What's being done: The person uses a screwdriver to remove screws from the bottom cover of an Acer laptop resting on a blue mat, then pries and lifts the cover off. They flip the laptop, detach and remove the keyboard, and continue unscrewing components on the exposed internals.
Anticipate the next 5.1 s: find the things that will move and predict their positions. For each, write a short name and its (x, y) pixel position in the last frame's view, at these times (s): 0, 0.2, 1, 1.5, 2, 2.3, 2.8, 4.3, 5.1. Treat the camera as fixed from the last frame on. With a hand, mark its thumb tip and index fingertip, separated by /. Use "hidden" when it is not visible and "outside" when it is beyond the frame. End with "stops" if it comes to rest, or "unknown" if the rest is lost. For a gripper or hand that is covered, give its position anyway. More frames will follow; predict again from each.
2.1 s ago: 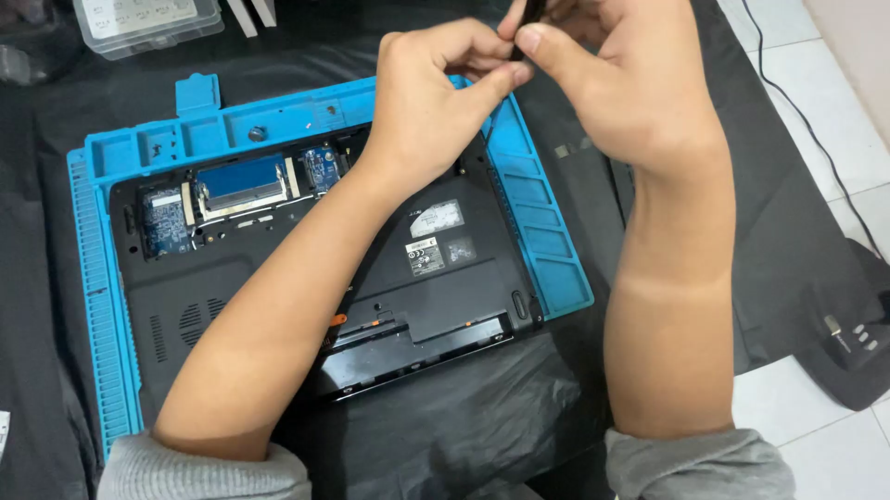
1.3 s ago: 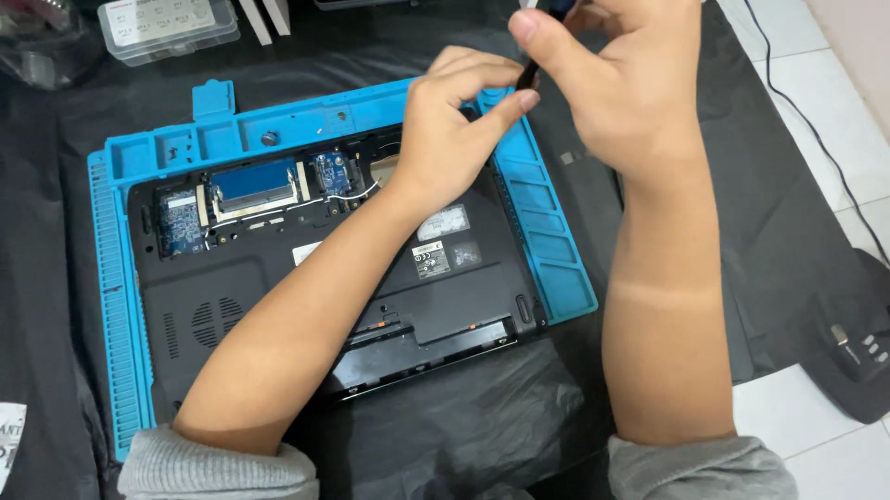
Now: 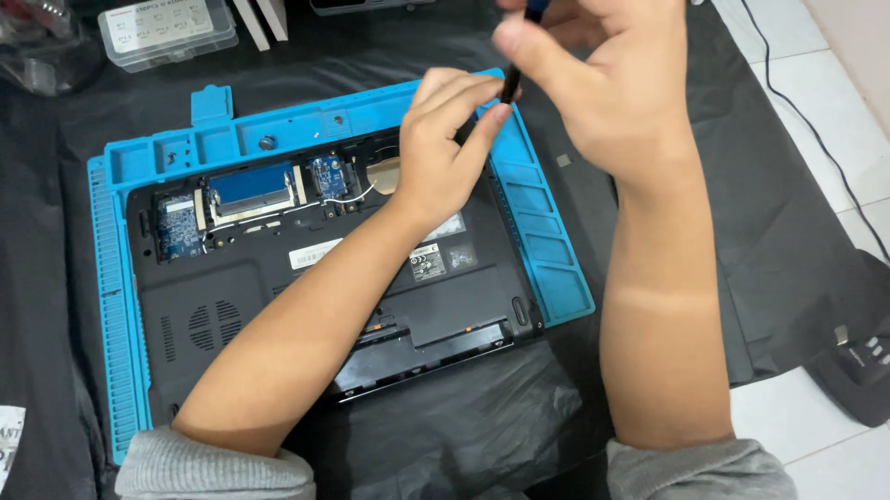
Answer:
black and blue screwdriver: (512, 83) (513, 81) (517, 81) (511, 83) (516, 87) (510, 83) (516, 82) (493, 102) (552, 107)
left hand: (507, 110)/(503, 87) (499, 103)/(504, 66) (507, 111)/(506, 98) (505, 110)/(513, 93) (507, 114)/(506, 93) (483, 100)/(487, 75) (473, 93)/(480, 74) (467, 165)/(430, 175) (492, 265)/(447, 185)
right hand: (508, 29)/outside (536, 44)/(521, 18) (517, 22)/(528, 16) (519, 35)/(505, 8) (529, 39)/(538, 25) (530, 12)/(528, 10) (564, 20)/(552, 24) (499, 71)/(492, 17) (590, 35)/(577, 39)

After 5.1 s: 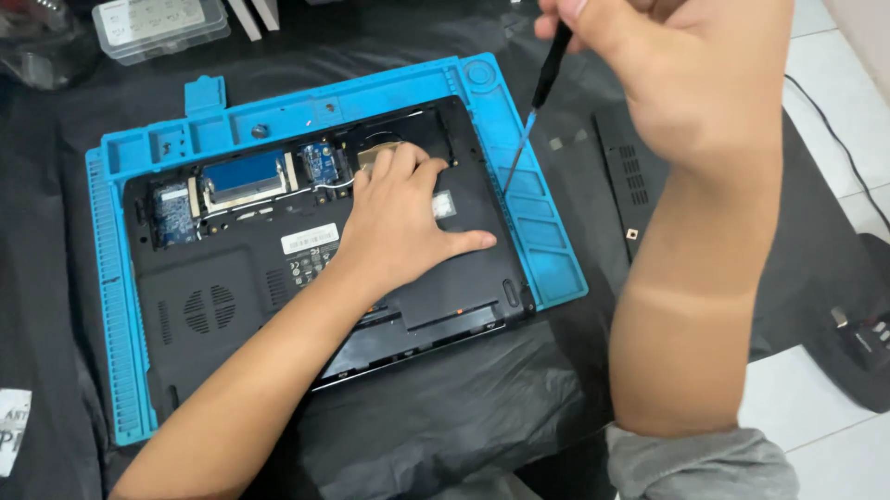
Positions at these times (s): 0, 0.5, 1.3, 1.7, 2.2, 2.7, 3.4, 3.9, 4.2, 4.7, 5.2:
black and blue screwdriver: (547, 81) (616, 236) (625, 243) (598, 245) (586, 255) (590, 250) (594, 270) (605, 274) (607, 283) (598, 274) (598, 275)
left hand: (488, 246)/(443, 166) (488, 243)/(439, 166) (499, 267)/(497, 228) (499, 266)/(496, 226) (530, 283)/(552, 238) (595, 272)/(606, 266) (604, 300)/(582, 262) (534, 253)/(518, 222) stops
right hand: (586, 4)/(572, 9) (646, 201)/(670, 146) (678, 211)/(717, 150) (639, 230)/(663, 166) (600, 224)/(617, 185) (610, 222)/(620, 187) (598, 258)/(717, 141) (620, 263)/(663, 199) (620, 257)/(663, 215) (624, 247)/(663, 211) (612, 245)/(667, 199)

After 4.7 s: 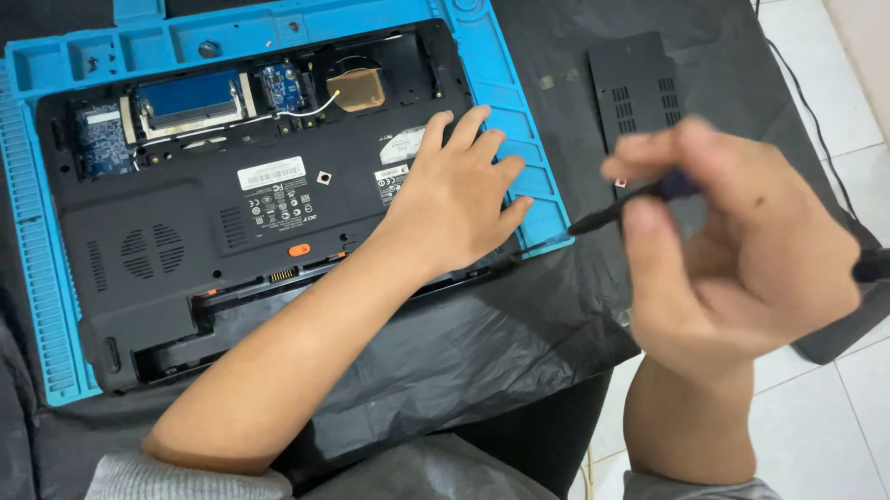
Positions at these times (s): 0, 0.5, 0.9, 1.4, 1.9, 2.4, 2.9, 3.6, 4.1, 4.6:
black and blue screwdriver: (604, 217) (603, 218) (609, 222) (602, 221) (606, 218) (597, 218) (670, 209) (634, 208) (614, 214) (607, 211)
left hand: (528, 205)/(507, 172) (529, 205)/(510, 173) (530, 205)/(511, 172) (531, 204)/(510, 172) (528, 209)/(512, 178) (529, 207)/(511, 176) (518, 200)/(531, 177) (527, 216)/(526, 186) (521, 310)/(580, 174) (514, 315)/(587, 171)
right hand: (635, 189)/(692, 142) (623, 185)/(698, 130) (629, 217)/(668, 141) (626, 196)/(791, 83) (601, 214)/(662, 142) (600, 199)/(650, 143) (739, 189)/(827, 145) (675, 161)/(744, 114) (637, 180)/(690, 123) (636, 191)/(666, 126)

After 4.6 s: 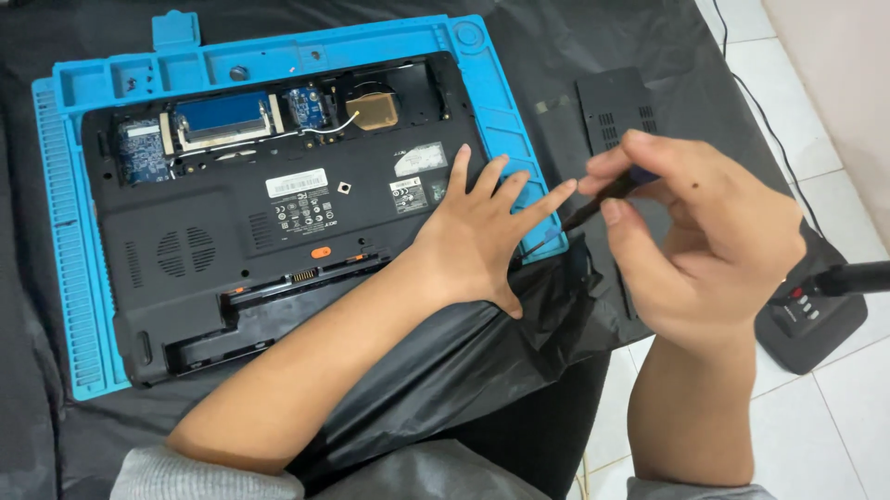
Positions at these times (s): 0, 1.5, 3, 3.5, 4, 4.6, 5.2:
black and blue screwdriver: (590, 210) (565, 201) (576, 190) (599, 180) (654, 158) (628, 149) (630, 156)
left hand: (510, 321)/(571, 182) (557, 454)/(602, 375) (535, 259)/(540, 236) (509, 245)/(541, 229) (517, 266)/(513, 253) (156, 87)/(157, 70) (135, 79)/(117, 50)
right hand: (614, 192)/(635, 132) (564, 162)/(585, 87) (602, 157)/(649, 74) (653, 137)/(701, 54) (750, 101)/(839, 29) (682, 116)/(662, 112) (665, 131)/(662, 157)

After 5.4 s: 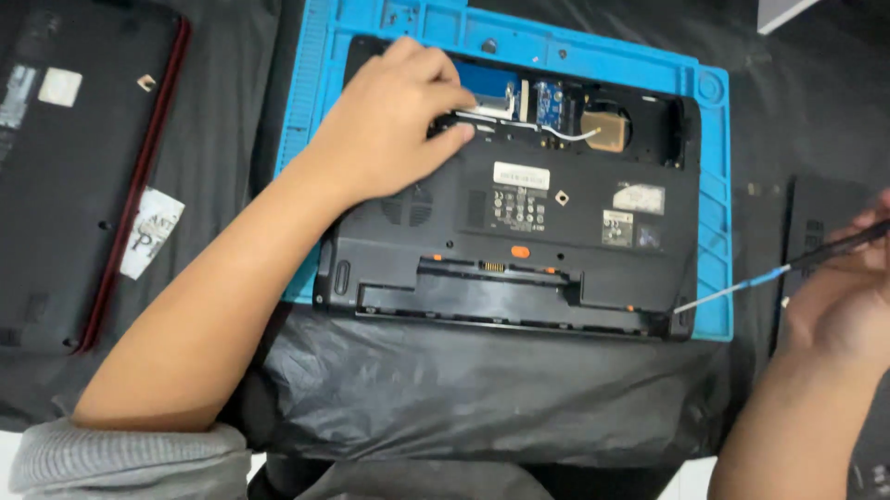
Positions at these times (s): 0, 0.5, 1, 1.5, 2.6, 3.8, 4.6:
black and blue screwdriver: (820, 254) (823, 212) (654, 203) (640, 194) (656, 225) (651, 248) (689, 248)
left hand: (464, 140)/(466, 115) (459, 139)/(446, 115) (458, 141)/(443, 117) (462, 145)/(448, 117) (496, 150)/(493, 121) (606, 266)/(638, 253) (609, 245)/(631, 235)
right hand: outside/(880, 226) outside (697, 174)/(772, 104) (677, 162)/(731, 90) (705, 210)/(698, 164) (804, 263)/(771, 227) (803, 288)/(808, 223)

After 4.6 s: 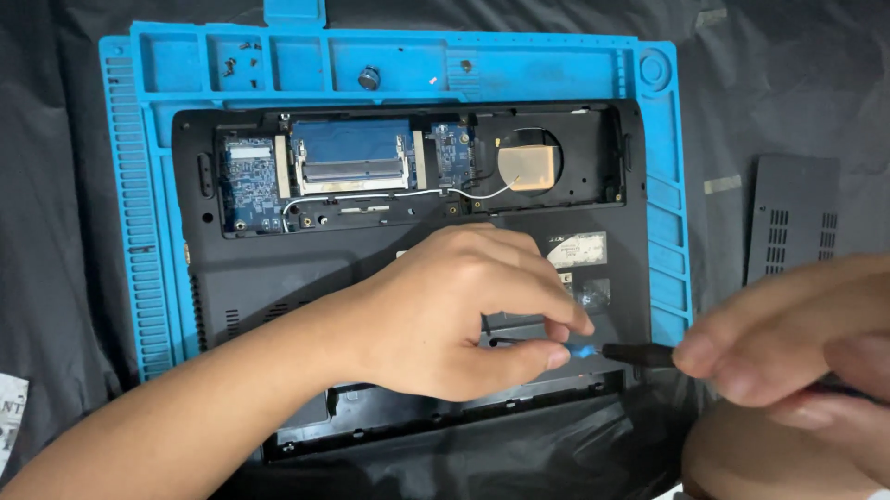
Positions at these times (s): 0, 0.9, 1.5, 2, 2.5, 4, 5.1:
black and blue screwdriver: (642, 356) (665, 275) (652, 269) (619, 271) (596, 286) (607, 289) (611, 271)
left hand: (550, 354)/(575, 338) (492, 120)/(522, 146) (488, 138)/(509, 150) (521, 182)/(533, 185) (565, 309)/(591, 280) (571, 316)/(565, 281) (561, 296)/(585, 260)
right hand: (765, 381)/(783, 359) (794, 297)/(774, 287) (772, 266)/(830, 180) (682, 263)/(723, 221) (632, 284)/(749, 244) (633, 299)/(640, 202) (663, 287)/(676, 213)

